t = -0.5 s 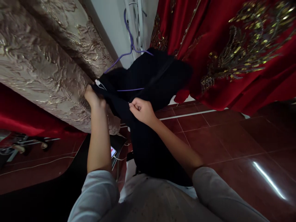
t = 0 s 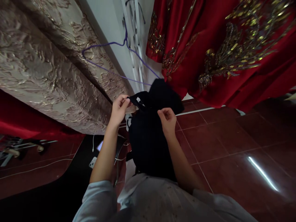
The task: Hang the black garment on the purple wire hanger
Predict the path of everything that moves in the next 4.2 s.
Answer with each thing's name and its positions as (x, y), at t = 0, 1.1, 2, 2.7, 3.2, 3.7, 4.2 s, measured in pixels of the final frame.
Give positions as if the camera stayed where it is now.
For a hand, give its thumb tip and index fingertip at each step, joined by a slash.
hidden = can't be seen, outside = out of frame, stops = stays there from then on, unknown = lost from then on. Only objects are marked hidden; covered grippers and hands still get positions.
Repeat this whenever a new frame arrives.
black dress: (149, 129) (149, 129) (151, 128) (147, 126) (152, 113) (153, 114) (140, 133)
purple wire hanger: (126, 43) (126, 43) (126, 43) (126, 43) (126, 43) (126, 43) (101, 87)
left hand: (131, 99)/(131, 100) (125, 121)/(131, 118) (119, 118)/(117, 123) (113, 73)/(115, 69) (103, 60)/(104, 64) (107, 65)/(105, 70) (111, 76)/(113, 82)
right hand: (157, 111)/(160, 112) (148, 81)/(150, 88) (165, 80)/(173, 83) (158, 87)/(157, 88) unknown

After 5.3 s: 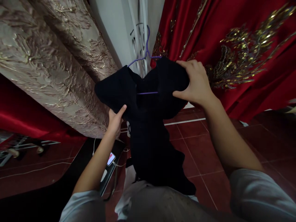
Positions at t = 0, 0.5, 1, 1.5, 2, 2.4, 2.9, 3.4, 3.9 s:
black dress: (148, 126) (147, 129) (150, 120) (146, 113) (151, 122) (150, 131) (151, 138) (156, 139) (150, 135)
purple wire hanger: (148, 54) (150, 62) stops
left hand: (127, 105)/(122, 100) (125, 117)/(120, 112) (149, 129)/(150, 130) (156, 122)/(156, 123) (144, 80)/(147, 81) (120, 98)/(119, 100) (144, 106)/(145, 107) (148, 125)/(146, 126) (119, 116)/(115, 119)
right hand: (173, 92)/(176, 63) (151, 115)/(155, 116) (149, 125)/(152, 135) (162, 67)/(156, 84) (153, 90)/(151, 100) (144, 109)/(144, 117) (155, 121)/(158, 120) (151, 105)/(150, 107) (153, 89)/(154, 93)

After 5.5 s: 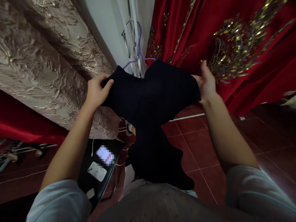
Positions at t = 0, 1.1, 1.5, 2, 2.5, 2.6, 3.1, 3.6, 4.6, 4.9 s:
black dress: (149, 120) (144, 132) (140, 117) (145, 124) (146, 116) (145, 115) (143, 133) (146, 125) (144, 121) (143, 123)
purple wire hanger: (140, 55) (97, 94) (120, 27) (128, 60) stops
left hand: (114, 80)/(114, 80) (104, 98)/(107, 96) (94, 97)/(95, 90) (131, 105)/(131, 112) (140, 122)/(137, 126) (140, 124)/(136, 129) (141, 127)/(138, 129) (142, 126)/(140, 123) (140, 90)/(139, 83) (94, 75)/(97, 74)
right hand: (190, 63)/(176, 79) (152, 100)/(153, 105) (180, 46)/(173, 56) (188, 74)/(187, 77) (140, 131)/(140, 124) (140, 131)/(139, 122) (142, 118)/(142, 107) (148, 124)/(151, 133) (141, 79)/(141, 90) (139, 104)/(144, 112)

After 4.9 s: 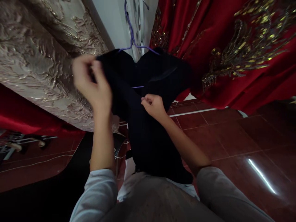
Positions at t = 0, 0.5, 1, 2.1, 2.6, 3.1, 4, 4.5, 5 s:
black dress: (146, 117) (146, 126) (150, 134) (147, 125) (149, 113) (148, 114) (145, 139) (142, 117) (146, 122)
purple wire hanger: (133, 43) (133, 43) (133, 43) (133, 43) (133, 43) (133, 43) (123, 98) (148, 24) (146, 44)
left hand: (92, 61)/(95, 61) (120, 100)/(119, 102) (139, 112)/(143, 109) (106, 66)/(111, 64) (109, 64)/(104, 55) (113, 67)/(111, 68) (145, 94)/(147, 90) (119, 98)/(120, 93) (121, 110)/(119, 108)
right hand: (141, 98)/(146, 105) (153, 113)/(154, 118) (142, 103)/(147, 106) (159, 86)/(159, 81) (188, 56)/(188, 56) unknown

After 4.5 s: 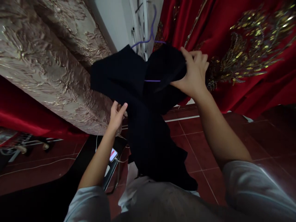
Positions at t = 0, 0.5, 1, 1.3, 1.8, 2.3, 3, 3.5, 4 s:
black dress: (146, 120) (150, 125) (149, 119) (150, 115) (149, 116) (149, 117) (147, 108) (148, 118) (151, 121)
purple wire hanger: (152, 37) (150, 53) stops
left hand: (125, 103)/(125, 98) (126, 113)/(124, 112) (145, 126)/(144, 120) (152, 124)/(153, 124) (149, 123)/(151, 123) (147, 124)/(148, 122) (149, 118)/(150, 116) (151, 77)/(151, 78) (110, 76)/(114, 80)
right hand: (170, 79)/(182, 50) (157, 100)/(165, 86) (151, 122)/(154, 130) (153, 120)/(155, 129) (151, 122)/(153, 125) (150, 124)/(152, 126) (154, 67)/(151, 75) (150, 77)/(152, 84) (143, 101)/(147, 106)

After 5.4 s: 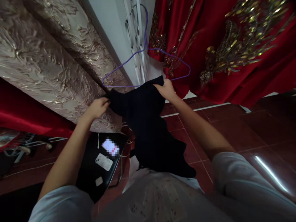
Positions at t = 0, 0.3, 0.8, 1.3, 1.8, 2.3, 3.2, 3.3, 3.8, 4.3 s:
black dress: (149, 123) (150, 123) (155, 109) (153, 111) (156, 108) (152, 137) (147, 109) (147, 109) (151, 113) (149, 108)
purple wire hanger: (146, 47) (146, 47) (146, 47) (146, 47) (145, 28) (121, 85) (122, 22) (125, 26) (136, 46) (136, 46)
left hand: (109, 102)/(107, 106) (118, 75)/(119, 73) (120, 66)/(121, 61) (119, 68)/(120, 66) (125, 62)/(126, 58) (128, 84)/(135, 86) (117, 89)/(116, 78) (132, 97)/(133, 84) (144, 110)/(144, 108) (151, 116)/(151, 114)
right hand: (153, 84)/(152, 84) (159, 84)/(159, 86) (195, 63)/(195, 61) (205, 52)/(189, 64) (195, 51)/(195, 69) (144, 122)/(145, 119) (183, 41)/(172, 50) unknown

